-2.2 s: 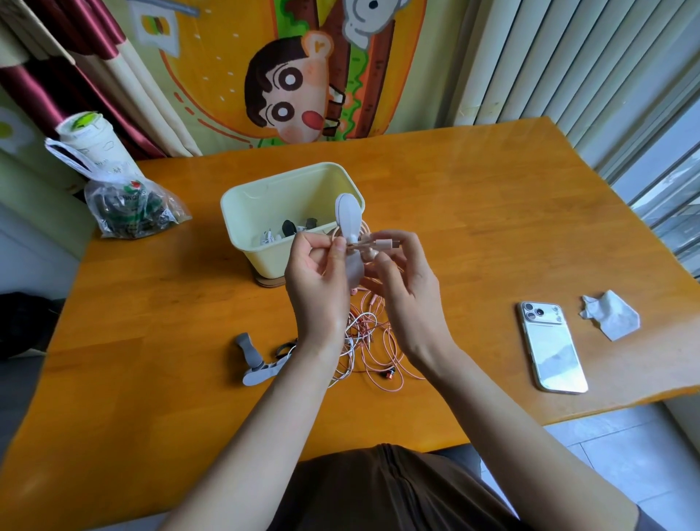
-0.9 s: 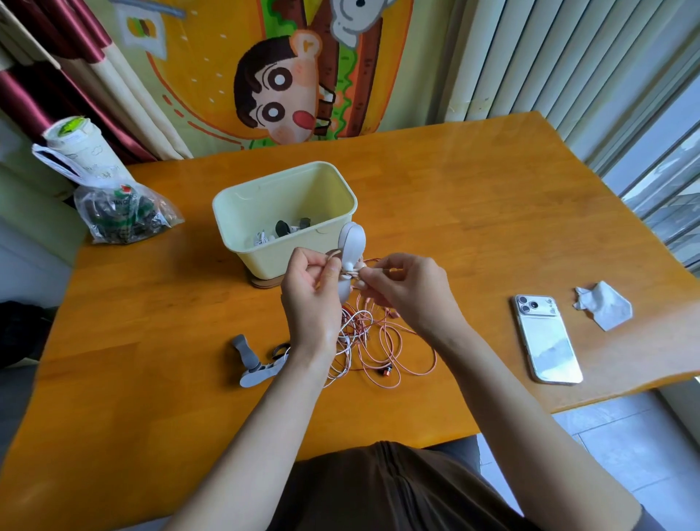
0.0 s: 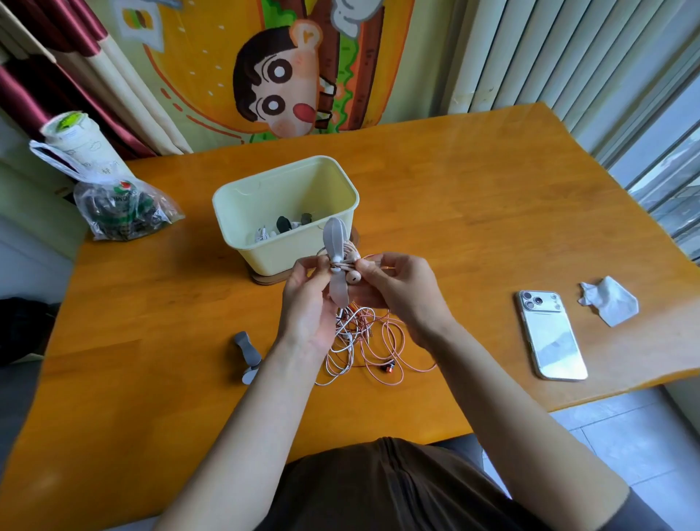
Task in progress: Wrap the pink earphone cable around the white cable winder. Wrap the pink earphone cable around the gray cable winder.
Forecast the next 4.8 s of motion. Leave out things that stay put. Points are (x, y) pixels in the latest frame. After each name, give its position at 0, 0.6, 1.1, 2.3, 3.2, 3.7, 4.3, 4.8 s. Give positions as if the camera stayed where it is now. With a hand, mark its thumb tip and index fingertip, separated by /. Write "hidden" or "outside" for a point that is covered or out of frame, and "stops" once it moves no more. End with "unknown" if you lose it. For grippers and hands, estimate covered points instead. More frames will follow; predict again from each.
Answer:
white cable winder wrapped with pale pink earphones: (339, 263) (340, 265) (334, 268) (296, 185) (309, 204) (316, 214) (316, 214) hidden
white earphone cable: (343, 342) (343, 342) (343, 342) (343, 342) (343, 342) (336, 347) (330, 297) (328, 215)
pink earphone cable: (385, 348) (385, 348) (385, 348) (385, 348) (385, 348) (385, 348) (381, 332) (369, 317)
red earphone cable with dark earbuds: (366, 326) (366, 326) (366, 326) (366, 326) (366, 326) (366, 326) (349, 303) (356, 264)
left hand: (332, 260)/(335, 255) (326, 257)/(331, 256) (324, 259)/(326, 256) (281, 211)/(273, 208) (278, 241)/(284, 228) (311, 335)/(312, 323) (305, 338)/(306, 331) (314, 195)/(329, 211)
right hand: (356, 262)/(353, 274) (357, 261)/(358, 271) (348, 277)/(335, 276) (296, 188)/(304, 174) (305, 195)/(307, 185) (339, 326)/(330, 300) (335, 235)/(337, 245) (335, 168)/(341, 181)

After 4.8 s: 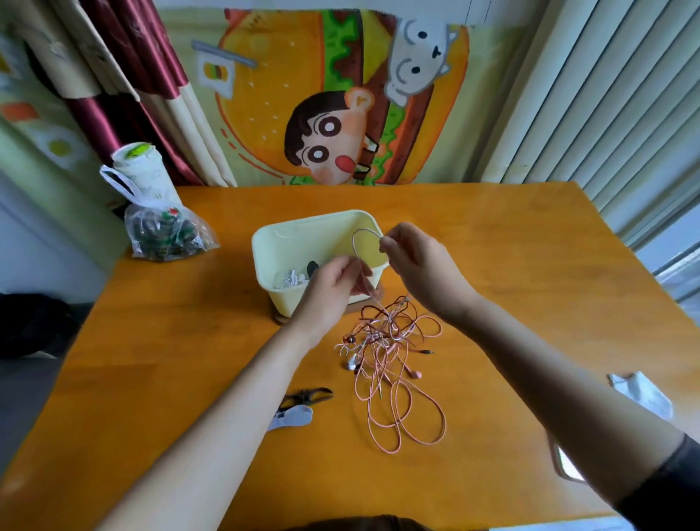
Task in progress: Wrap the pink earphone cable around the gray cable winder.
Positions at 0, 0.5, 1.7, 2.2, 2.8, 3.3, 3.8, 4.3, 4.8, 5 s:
white earphone cable: (366, 279) (397, 259) (434, 313) (426, 241) (440, 251) (463, 259) (459, 247) (409, 311) (435, 288) (444, 273)
pink earphone cable: (394, 389) (402, 392) (411, 410) (416, 406) (418, 425) (408, 403) (410, 417) (412, 419) (419, 425) (416, 418)
red earphone cable with dark earbuds: (385, 328) (390, 325) (402, 365) (385, 352) (385, 353) (382, 340) (385, 386) (391, 379) (395, 389) (392, 389)
left hand: (355, 258)/(368, 275) (348, 235)/(362, 255) (418, 329)/(421, 336) (371, 277)/(384, 301) (403, 245)/(420, 231) (349, 328)/(362, 343) (439, 335)/(437, 300) (431, 320)/(434, 324) (447, 304)/(448, 304) (409, 328)/(420, 350)
right hand: (381, 238)/(384, 250) (447, 263)/(439, 283) (432, 235)/(420, 257) (432, 268)/(437, 282) (385, 280)/(388, 293) (474, 215)/(466, 240) (419, 268)/(414, 287) (428, 302)/(419, 309) (448, 235)/(452, 209) (508, 184)/(507, 170)

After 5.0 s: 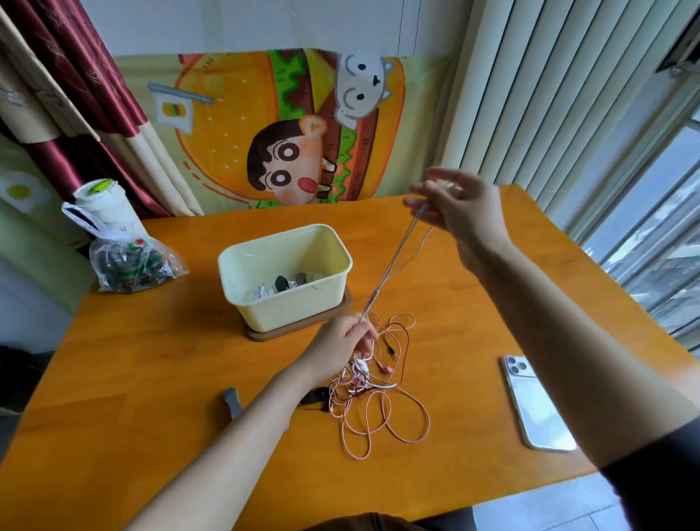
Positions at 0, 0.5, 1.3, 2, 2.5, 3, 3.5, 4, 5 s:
white earphone cable: (392, 266) (375, 322) (370, 307) (361, 314) (355, 353) (358, 342) (349, 309) (358, 337) (351, 322)
red earphone cable with dark earbuds: (355, 378) (348, 355) (351, 367) (370, 389) (364, 403) (364, 403) (367, 399) (369, 398) (395, 334)
left hand: (367, 320)/(378, 339) (377, 280)/(387, 299) (345, 339)/(346, 317) (373, 370)/(386, 378) (352, 307)/(365, 323) (343, 301)/(336, 273) (304, 294)/(312, 306) (369, 314)/(377, 292) (357, 286)/(341, 243)
right hand: (426, 182)/(427, 171) (373, 265)/(370, 250) (392, 262)/(390, 281) (378, 261)/(375, 282) (357, 304)/(366, 310) (383, 300)/(396, 310) (379, 324)/(387, 333) (364, 302)/(376, 317) (376, 237)/(383, 246)

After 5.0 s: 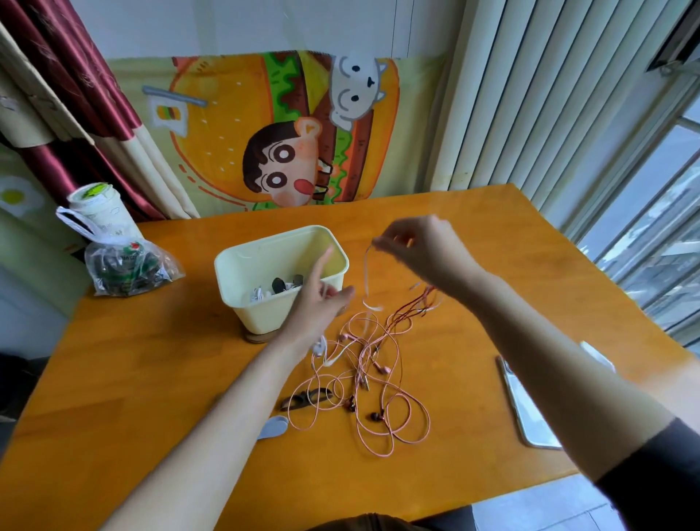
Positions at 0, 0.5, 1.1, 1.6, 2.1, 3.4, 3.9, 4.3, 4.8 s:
white earphone cable: (348, 323) (343, 310) (373, 357) (368, 363) (367, 355) (361, 375) (365, 383) (370, 388) (377, 395)
red earphone cable with dark earbuds: (392, 334) (430, 354) (389, 350) (388, 383) stops
gray cable winder: (272, 427) (272, 427) (272, 427) (272, 427) (272, 427) (278, 352) (305, 339) (315, 338) (339, 358)
left hand: (353, 287)/(337, 244) (278, 287)/(293, 300) (387, 317)/(396, 316) (344, 320)/(355, 315) (339, 332)/(345, 339) (288, 361)/(294, 346) (322, 340)/(324, 333) (326, 341)/(334, 334) (355, 371)/(359, 358)
right hand: (371, 237)/(378, 247) (420, 326)/(428, 336) (384, 314)/(381, 325) (407, 321)/(397, 299) (382, 307)/(375, 317) (340, 322)/(338, 333) (324, 324)/(316, 326) (335, 320)/(330, 321) (355, 344)/(357, 347)

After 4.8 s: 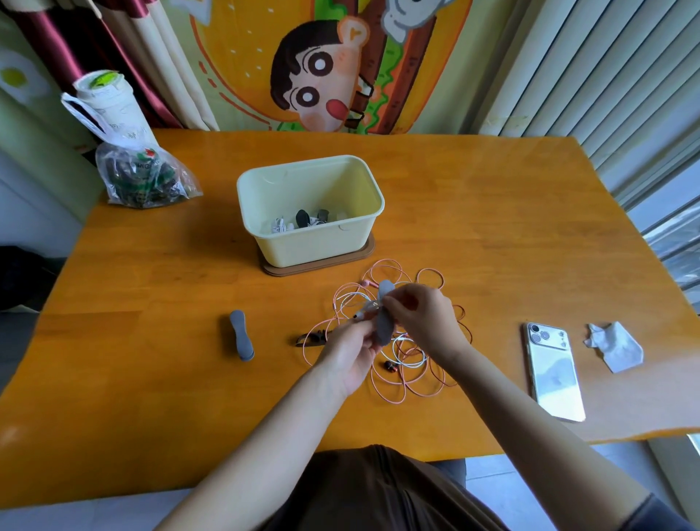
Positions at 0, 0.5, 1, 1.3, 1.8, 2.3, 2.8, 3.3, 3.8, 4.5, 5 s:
white earphone cable: (402, 348) (401, 349) (398, 350) (396, 339) (398, 342) (392, 338) (395, 344) (393, 344) (403, 337) (397, 329) (380, 311)
gray cable winder: (384, 312) (390, 314) (382, 300) (383, 294) (394, 284) (393, 282) (383, 289) (396, 280) (380, 292) (367, 248) (355, 245)
left hand: (382, 321)/(387, 308) (384, 325)/(391, 315) (378, 296)/(387, 300) (370, 286)/(384, 289) (389, 296)/(394, 291) (382, 278)/(388, 287) (370, 281)/(369, 285) (387, 287)/(389, 275) (372, 297)/(379, 280) (364, 257)/(367, 233) (350, 255)/(351, 233)
right hand: (387, 294)/(387, 297) (397, 308)/(397, 308) (387, 305)/(387, 302) (393, 294)/(392, 296) (393, 287)/(394, 288) (386, 286)/(400, 268) (380, 283)/(384, 284) (390, 283)/(392, 285) (404, 284)/(404, 281) (382, 267)/(380, 289) (360, 285)/(344, 303)

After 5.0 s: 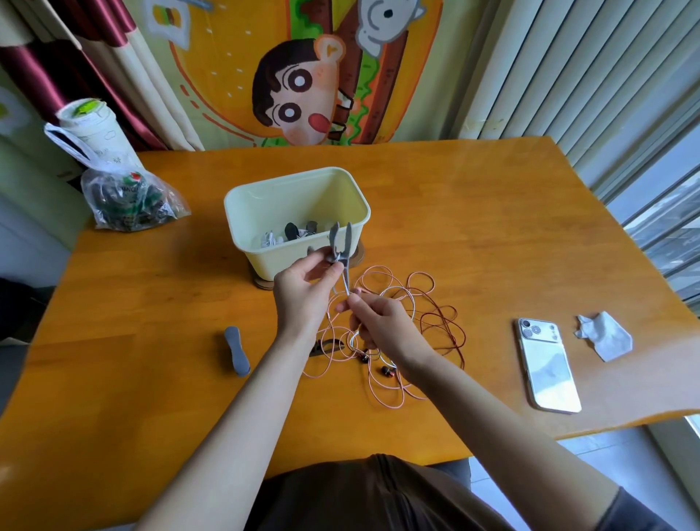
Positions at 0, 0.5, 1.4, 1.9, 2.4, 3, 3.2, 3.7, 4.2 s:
white earphone cable: (372, 317) (400, 328) (369, 304) (387, 257) (382, 254) (357, 263) (346, 261) (386, 283) (391, 282)
gray cable winder: (341, 254) (370, 292) (325, 260) (361, 282) (356, 276) (339, 231) (319, 228) (363, 289) (377, 297)
left hand: (339, 264)/(338, 242) (357, 300)/(364, 276) (318, 272)/(314, 249) (358, 291)/(365, 273) (353, 285)/(361, 262) (340, 247)/(342, 220) (322, 240)/(317, 218) (344, 296)/(356, 274) (367, 309)/(380, 287)
right hand: (350, 293)/(335, 312) (389, 258)/(390, 261) (362, 275)/(356, 293) (398, 227)/(395, 240) (404, 219)/(398, 234) (373, 262)/(363, 289) (363, 270)/(352, 297) (387, 265)/(382, 270) (401, 250)/(399, 252)

